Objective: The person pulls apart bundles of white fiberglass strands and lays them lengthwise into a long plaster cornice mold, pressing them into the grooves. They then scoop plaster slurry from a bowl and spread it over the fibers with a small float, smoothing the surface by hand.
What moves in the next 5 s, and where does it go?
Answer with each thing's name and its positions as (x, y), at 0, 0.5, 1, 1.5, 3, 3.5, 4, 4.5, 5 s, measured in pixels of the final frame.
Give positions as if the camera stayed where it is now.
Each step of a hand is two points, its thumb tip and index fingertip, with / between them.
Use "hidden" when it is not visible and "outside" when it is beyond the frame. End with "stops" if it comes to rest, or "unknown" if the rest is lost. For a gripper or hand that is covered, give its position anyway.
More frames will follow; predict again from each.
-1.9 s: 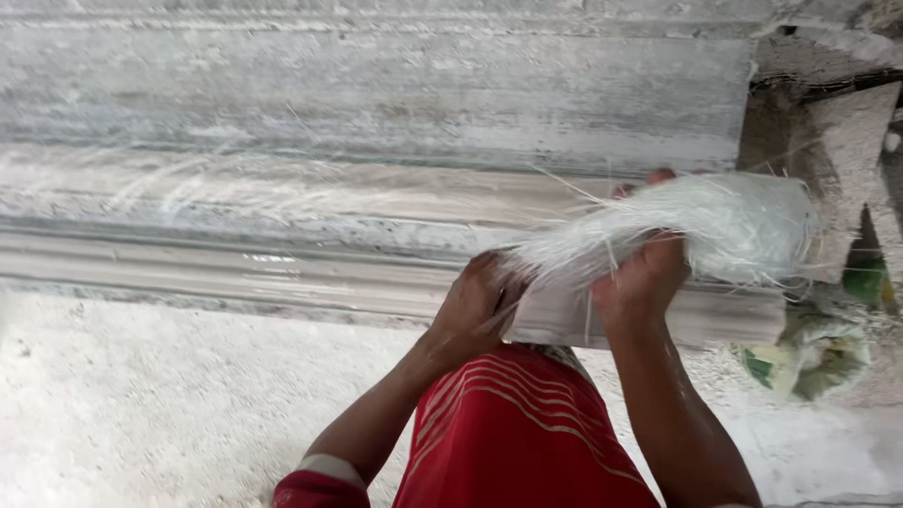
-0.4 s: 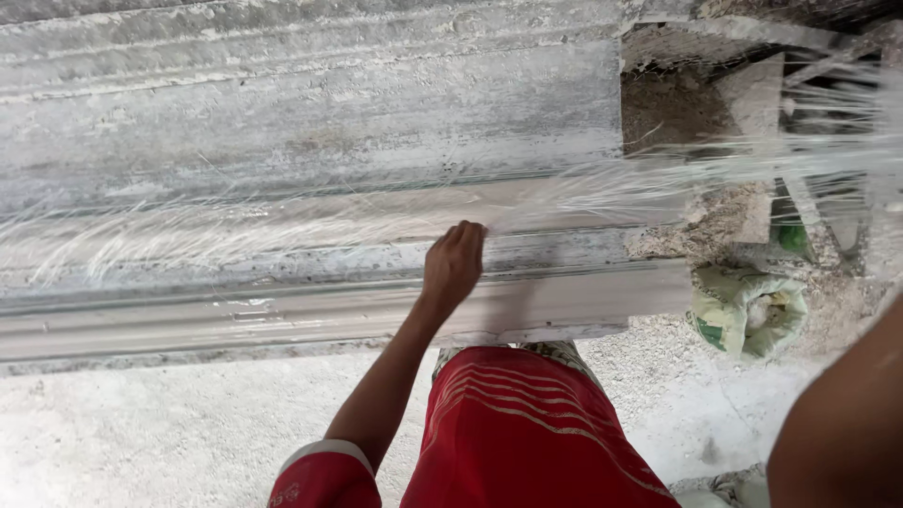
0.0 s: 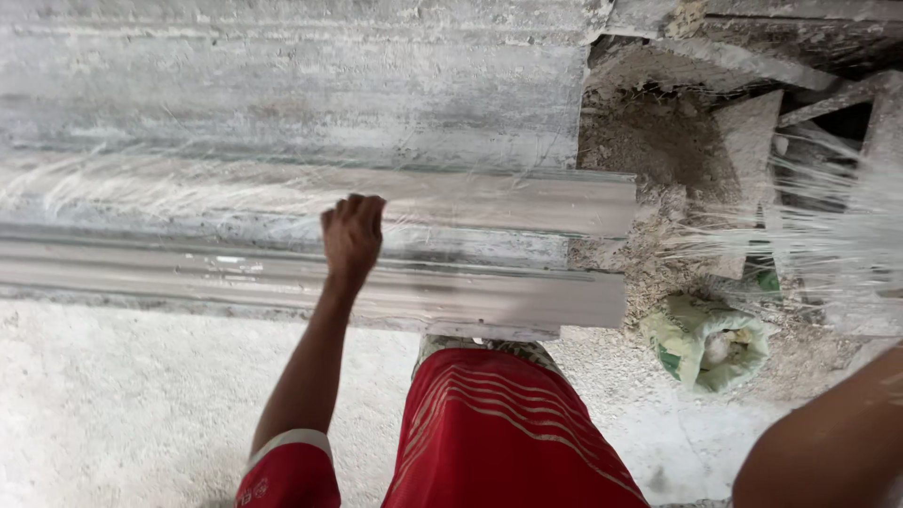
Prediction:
bundle of white fiberglass strands: (854, 237) (729, 210) (809, 225) (894, 242) (855, 174) (749, 104) (551, 189) (454, 202) (490, 66)
left hand: (379, 202)/(381, 207) (521, 264)/(523, 225) (508, 195)/(494, 180) (579, 229)/(570, 234) (374, 163)/(374, 161) (230, 142)/(188, 117) (437, 298)/(420, 264) (295, 305)/(305, 298) (138, 131)/(137, 128)
right hand: outside/(896, 143) (793, 195)/(750, 154) unknown

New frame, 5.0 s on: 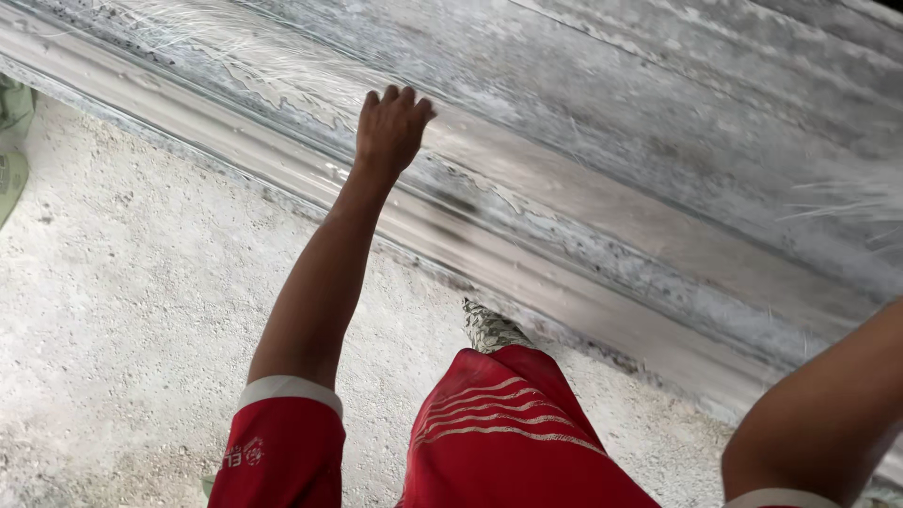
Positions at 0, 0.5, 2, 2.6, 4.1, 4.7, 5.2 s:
bundle of white fiberglass strands: (868, 200) (592, 130) (100, 62) (152, 130) (225, 158) (282, 130) (223, 96)
left hand: (437, 110)/(430, 105) (313, 175)/(321, 142) outside outside/(18, 28) (9, 50)/(20, 30) (58, 78)/(54, 52) (56, 100)/(68, 98)
right hand: (897, 153)/(853, 148) (607, 103)/(596, 94) (181, 76)/(182, 60) (153, 136)/(182, 106) (215, 176)/(243, 125) (283, 119)/(305, 98) (278, 103)/(289, 74)

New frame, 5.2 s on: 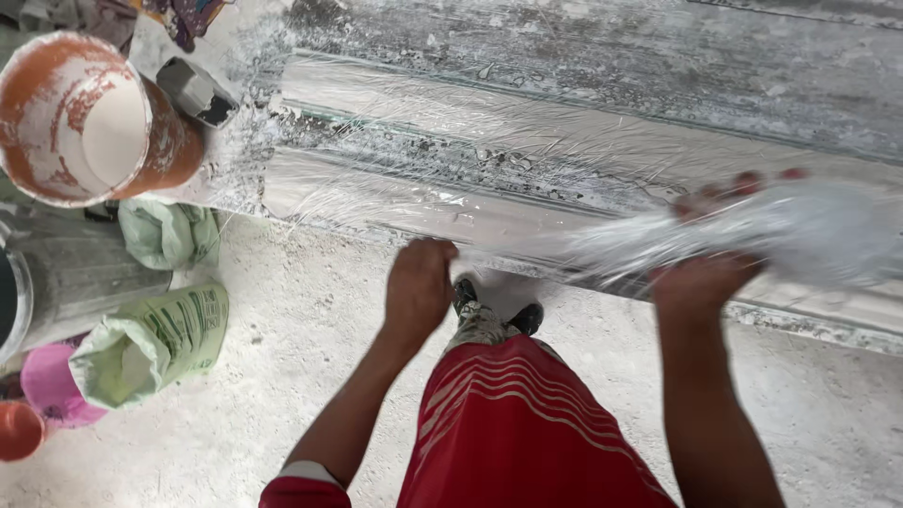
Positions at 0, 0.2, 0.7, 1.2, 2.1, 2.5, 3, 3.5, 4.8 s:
bundle of white fiberglass strands: (748, 230) (825, 242) (790, 257) (682, 283) outside outside (851, 310) outside outside
left hand: (442, 259)/(451, 254) (412, 230)/(399, 213) (477, 252)/(485, 252) (560, 305)/(566, 295) (501, 251)/(468, 222) (619, 291)/(622, 292) (689, 319)/(693, 302) (686, 313)/(688, 276) (793, 316)/(782, 283)
right hand: (795, 220)/(774, 183) (885, 237)/(877, 197) (857, 266)/(860, 223) (740, 275)/(723, 230) outside/(893, 243) outside outside/(855, 272) outside outside

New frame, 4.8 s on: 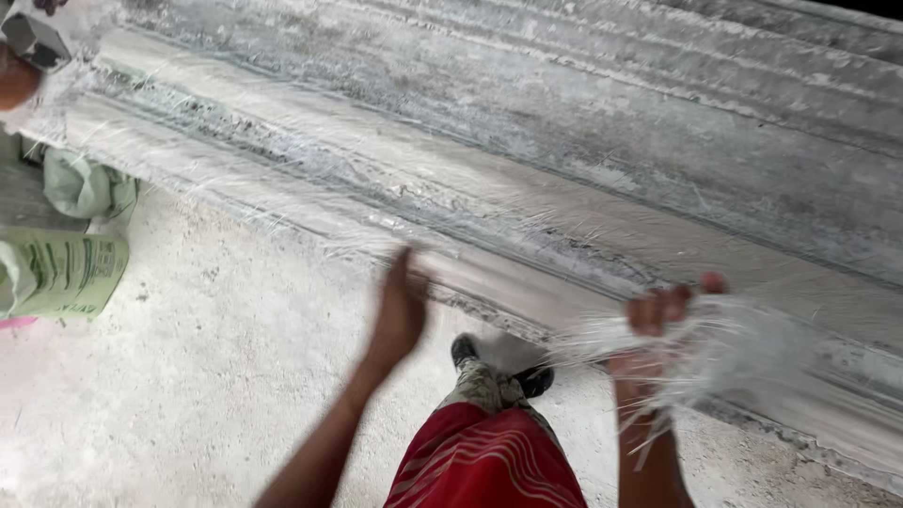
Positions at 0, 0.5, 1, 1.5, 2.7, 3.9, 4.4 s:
bundle of white fiberglass strands: (698, 346) (783, 339) (855, 454) (726, 399) outside outside outside
left hand: (425, 286)/(412, 253) (492, 307)/(484, 312) (435, 262)/(432, 260) (525, 356)/(529, 368) (568, 318)/(559, 289) (763, 442)/(750, 453) (576, 308)/(565, 312)
right hand: (725, 332)/(706, 290) (881, 343)/(865, 307) outside (770, 369)/(744, 346) outside outside outside

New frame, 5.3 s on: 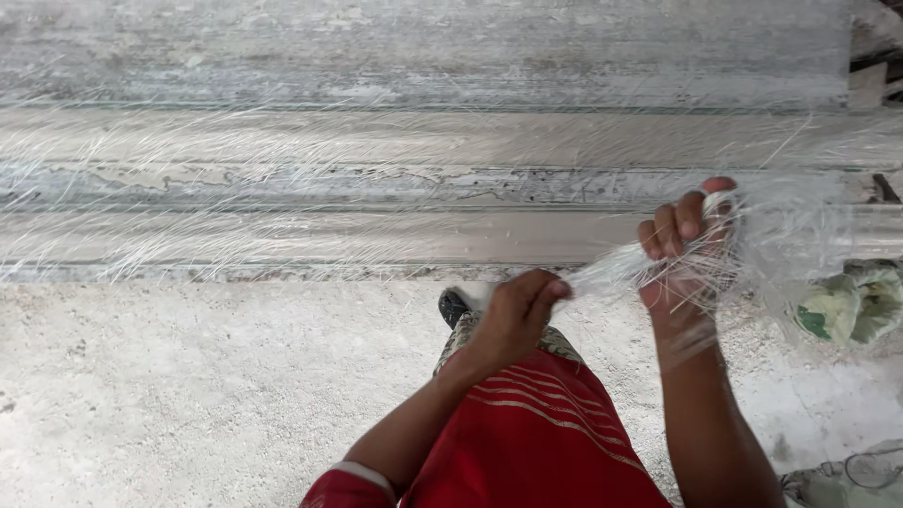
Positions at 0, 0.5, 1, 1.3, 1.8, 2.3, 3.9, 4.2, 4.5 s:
bundle of white fiberglass strands: (720, 247) (875, 203) outside (838, 211) outside (855, 234) outside outside outside
left hand: (563, 287)/(568, 294) (507, 251)/(508, 254) (397, 255)/(388, 260) (522, 242)/(509, 215) (597, 264)/(589, 270) (643, 281)/(625, 249) (510, 231)/(482, 219) (787, 278)/(771, 256) (697, 261)/(691, 268)
right hand: (724, 206)/(700, 197) outside/(897, 153) outside (833, 178)/(804, 165) outside (878, 203)/(847, 192) outside outside outside

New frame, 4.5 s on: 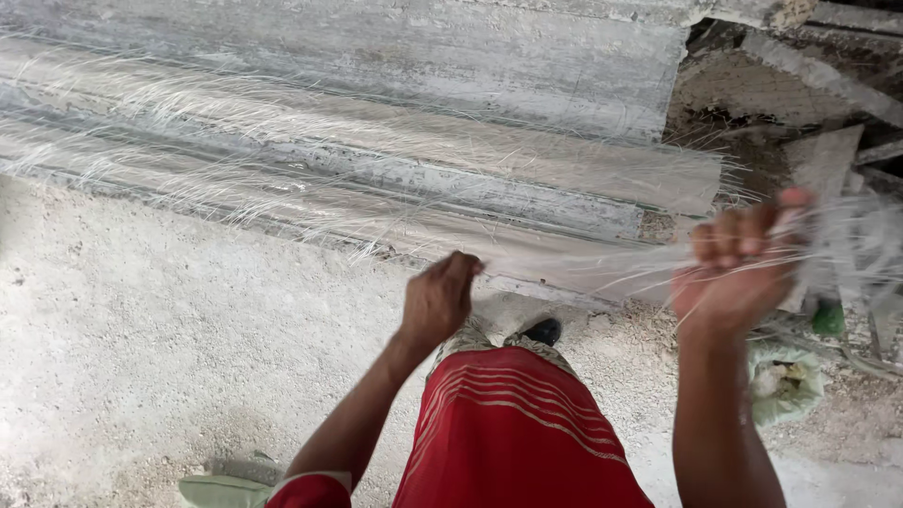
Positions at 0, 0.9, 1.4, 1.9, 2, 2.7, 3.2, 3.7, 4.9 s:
bundle of white fiberglass strands: (790, 247) (663, 265) (850, 294) (901, 329) (886, 327) (786, 295) (748, 297) (839, 314) (849, 366)
left hand: (471, 264)/(474, 272) (571, 297)/(581, 295) (604, 290)/(599, 288) (518, 261)/(512, 261) (502, 258)/(503, 253) (460, 247)/(451, 244) (602, 300)/(607, 308) (482, 235)/(478, 234) (651, 279)/(662, 244)
right hand: (801, 221)/(779, 204) (649, 247)/(627, 230) outside outside outside (858, 263)/(820, 253) (804, 278)/(774, 264) outside outside/(881, 362)

